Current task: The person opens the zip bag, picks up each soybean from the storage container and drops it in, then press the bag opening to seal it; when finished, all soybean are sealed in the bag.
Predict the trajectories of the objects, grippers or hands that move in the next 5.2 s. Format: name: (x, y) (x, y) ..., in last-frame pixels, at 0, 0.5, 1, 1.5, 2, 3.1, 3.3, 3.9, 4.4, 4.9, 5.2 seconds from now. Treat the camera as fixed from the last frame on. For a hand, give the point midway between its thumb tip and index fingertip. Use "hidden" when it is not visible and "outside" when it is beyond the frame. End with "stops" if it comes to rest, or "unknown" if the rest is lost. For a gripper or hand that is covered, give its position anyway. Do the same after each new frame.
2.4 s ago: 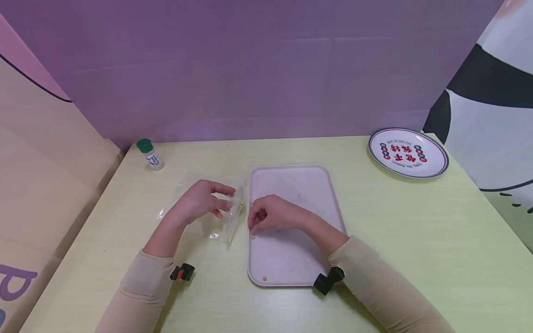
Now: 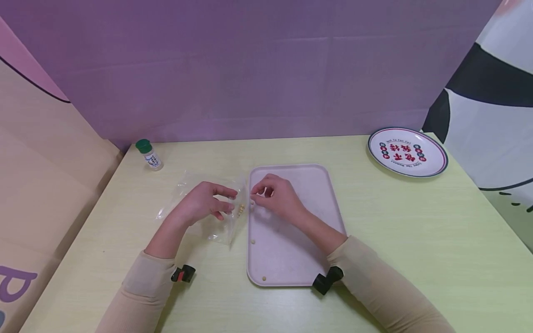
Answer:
soybean: (254, 242) (254, 242) (254, 242) (254, 242) hidden (252, 244) (251, 243) (245, 237) (239, 215) (242, 208) (243, 208)
right hand: (262, 196) (260, 199) (259, 201) (260, 208) (259, 236) (264, 240) (264, 239) (258, 233) (253, 215) (256, 207) (256, 208)

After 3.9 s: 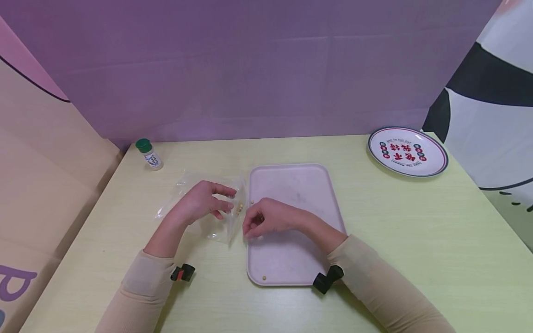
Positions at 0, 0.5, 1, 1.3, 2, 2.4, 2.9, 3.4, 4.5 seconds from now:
soybean: (245, 237) (240, 214) (242, 207) (243, 208) hidden hidden hidden hidden hidden
right hand: (258, 232) (253, 214) (256, 207) (256, 208) (254, 213) (257, 240) (266, 258) (273, 267) (275, 273)

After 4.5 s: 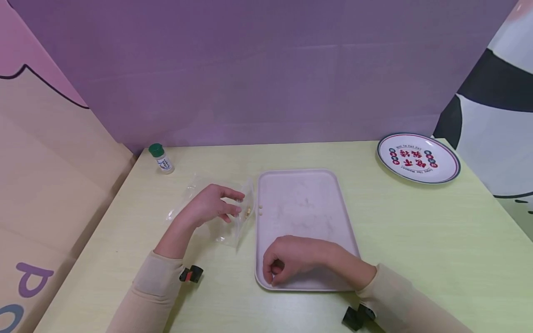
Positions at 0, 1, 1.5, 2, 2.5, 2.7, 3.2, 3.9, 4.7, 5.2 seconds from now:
soybean: (272, 283) (261, 232) (260, 214) (253, 207) (250, 206) (250, 206) hidden hidden hidden hidden
right hand: (284, 278) (273, 231) (273, 212) (265, 206) (261, 206) (262, 206) (266, 194) (271, 203) stops

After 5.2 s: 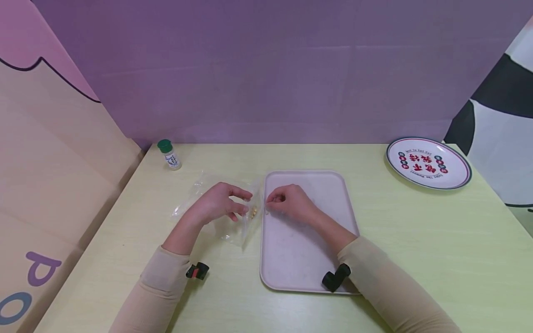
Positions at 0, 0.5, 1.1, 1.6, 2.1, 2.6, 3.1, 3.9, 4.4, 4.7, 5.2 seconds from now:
soybean: (267, 214) (267, 214) (267, 214) (267, 214) (267, 214) (267, 214) (267, 214) (266, 214) (266, 212) (267, 206) (268, 197)

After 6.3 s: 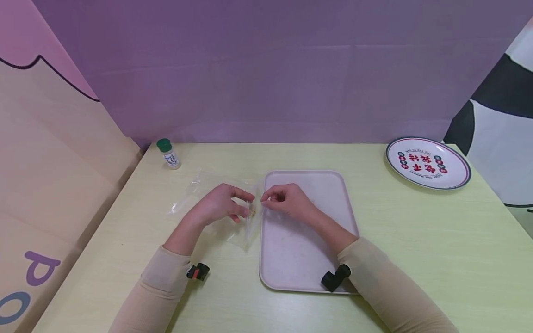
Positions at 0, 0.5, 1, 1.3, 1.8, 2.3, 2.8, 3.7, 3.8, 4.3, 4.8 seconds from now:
clear zip bag: (222, 209) (220, 209) (222, 206) (226, 206) (233, 204) (234, 206) (233, 211) (235, 208) stops
left hand: (263, 205) (262, 205) (255, 200) (261, 199) (260, 190) (260, 184) (265, 194) stops
right hand: (273, 202) (274, 194) (279, 183) (276, 181) (276, 187) (275, 188) (269, 193) stops

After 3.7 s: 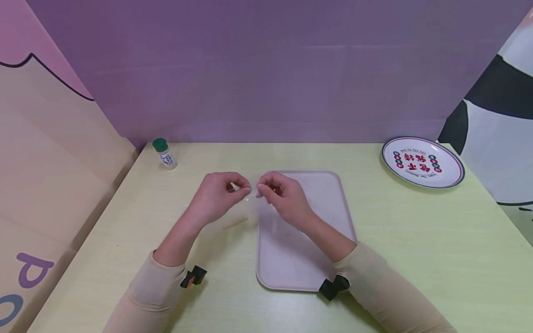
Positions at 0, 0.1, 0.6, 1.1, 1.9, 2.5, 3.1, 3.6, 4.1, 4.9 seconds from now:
clear zip bag: (232, 208) (232, 208) (232, 208) (234, 207) (239, 206) (242, 205) (243, 205) (244, 202) (248, 203) (249, 203)

